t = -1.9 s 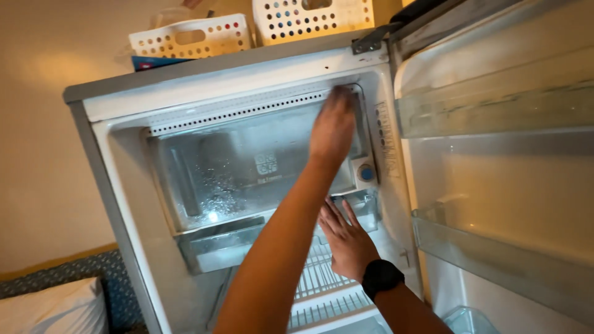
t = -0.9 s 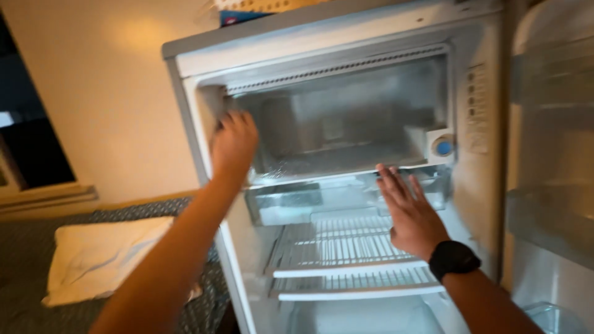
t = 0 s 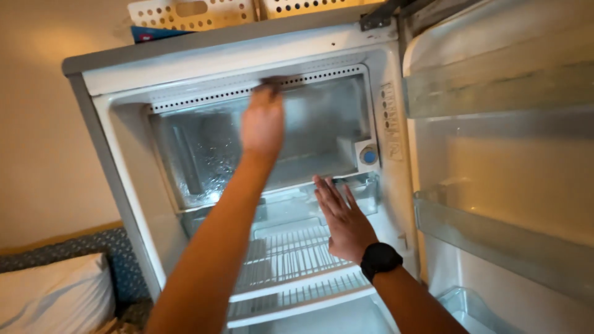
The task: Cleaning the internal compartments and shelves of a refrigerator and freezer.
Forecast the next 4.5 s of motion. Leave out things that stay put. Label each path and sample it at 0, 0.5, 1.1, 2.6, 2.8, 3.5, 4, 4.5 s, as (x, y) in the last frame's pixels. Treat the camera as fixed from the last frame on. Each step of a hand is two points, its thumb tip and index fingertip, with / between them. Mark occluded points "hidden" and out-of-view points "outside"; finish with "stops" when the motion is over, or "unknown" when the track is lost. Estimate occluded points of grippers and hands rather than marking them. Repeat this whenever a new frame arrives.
small white wet wipe: (269, 84) (353, 140) (300, 167) (258, 194) (231, 198) (301, 191) (214, 212) hidden
left hand: (272, 106)/(274, 97) (352, 161)/(360, 147) (296, 189)/(310, 171) (257, 207)/(260, 197) (233, 214)/(234, 205) (302, 204)/(303, 196) (223, 221)/(226, 214) (245, 308)/(247, 298)
right hand: (337, 233)/(318, 193) (339, 236)/(317, 195) (339, 226)/(321, 193) (340, 239)/(318, 196) (337, 242)/(317, 198) (333, 222)/(330, 206) stops

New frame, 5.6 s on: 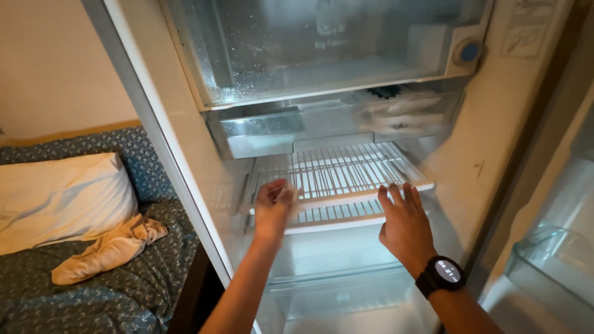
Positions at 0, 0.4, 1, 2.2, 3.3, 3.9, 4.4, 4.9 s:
clear plastic freezer door: (331, 28) (331, 28) (331, 28) outside outside outside outside outside
small white wet wipe: (291, 195) hidden hidden (386, 63) (426, 12) outside (436, 41) (451, 44)
left hand: (286, 192)/(286, 185) (292, 217)/(297, 200) (282, 214)/(286, 211) (406, 67)/(404, 54) outside outside (453, 19)/(453, 26) (476, 25)/(476, 26)
right hand: (389, 222)/(383, 190) (390, 223)/(381, 187) (250, 145)/(241, 106) (336, 176)/(408, 23) unknown

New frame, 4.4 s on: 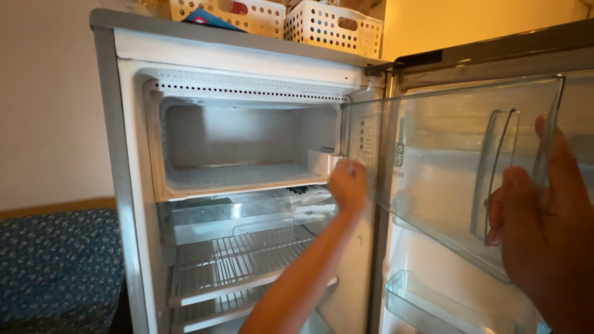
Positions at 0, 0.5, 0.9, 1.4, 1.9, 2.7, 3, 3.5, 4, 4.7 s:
clear plastic freezer door: (441, 172) (423, 151) (435, 146) (408, 164) (362, 160) (317, 163) (266, 149) (259, 152) stops
small white wet wipe: (352, 170) (362, 173) (357, 181) (348, 192) (330, 253) (280, 266) hidden hidden hidden hidden
left hand: (359, 161)/(359, 164) (372, 166)/(372, 166) (422, 165)/(419, 162) (368, 190)/(367, 186) (324, 242)/(326, 234) (316, 280)/(286, 237) (201, 244)/(205, 237) (186, 251)/(150, 217) (175, 251)/(188, 204) (200, 206)/(170, 159)
right hand: (512, 175)/(541, 124) (489, 177)/(556, 122) (511, 182)/(591, 121) (437, 192)/(467, 142) (347, 243)/(372, 224) (338, 258)/(335, 220) (356, 260)/(356, 233) (387, 276)/(377, 258) (394, 280)/(375, 254) (356, 251)/(356, 236)

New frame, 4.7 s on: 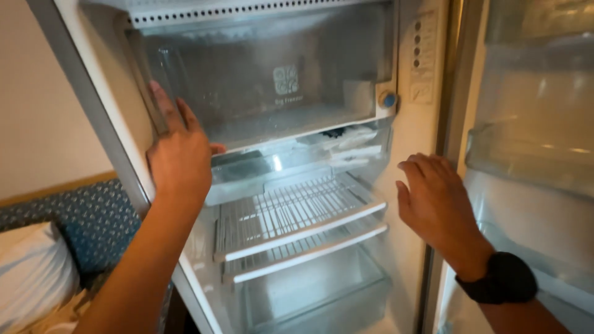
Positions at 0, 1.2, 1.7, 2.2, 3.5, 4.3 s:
right hand: (402, 183)/(403, 164) (380, 104)/(395, 92) (377, 125)/(397, 94) (374, 136)/(396, 98) (382, 99)/(405, 88) (380, 103)/(401, 90)

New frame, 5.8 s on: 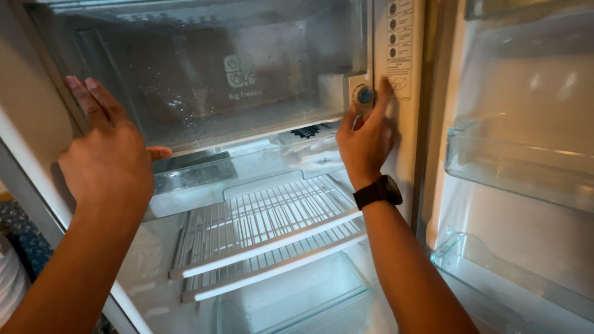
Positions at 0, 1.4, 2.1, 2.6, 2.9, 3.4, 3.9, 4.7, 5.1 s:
round blue thermostat dial: (364, 96) (356, 91) (350, 92) (350, 92) (350, 92) hidden hidden hidden hidden
left hand: (169, 149)/(84, 83) (168, 149)/(86, 88) (160, 139)/(125, 132) (176, 112)/(178, 90) (228, 94)/(229, 87) (213, 167)/(228, 135) (259, 271)/(253, 246) (244, 313)/(246, 281) outside
right hand: (352, 105)/(377, 87) (352, 111)/(371, 81) (322, 169)/(311, 120) (353, 260)/(355, 241) (349, 297)/(349, 278) (312, 256)/(309, 230) (314, 246)/(309, 232) (320, 276)/(315, 253) outside

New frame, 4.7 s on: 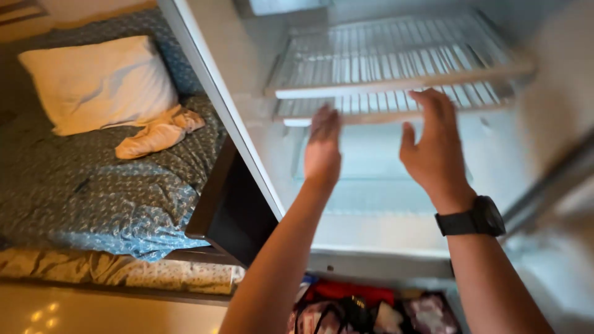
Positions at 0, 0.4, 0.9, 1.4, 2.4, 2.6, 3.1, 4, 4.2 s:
blue and white wet wipes pack: (305, 284) (305, 284) (305, 284) (297, 288) (289, 325) outside outside outside outside
black-edged packet of meat: (429, 314) (429, 314) (429, 314) (429, 314) (433, 316) (432, 315) (445, 328) outside outside
left hand: (323, 140)/(332, 112) (341, 204)/(353, 201) (299, 272)/(296, 266) (290, 273)/(290, 271) (280, 308)/(276, 302) (265, 326)/(262, 322) outside outside (322, 330)/(326, 331)
right hand: (413, 125)/(418, 95) (402, 223)/(401, 186) (411, 283)/(404, 254) (403, 293)/(396, 263) (412, 323)/(418, 309) (413, 327)/(418, 313) outside/(433, 323) outside outside

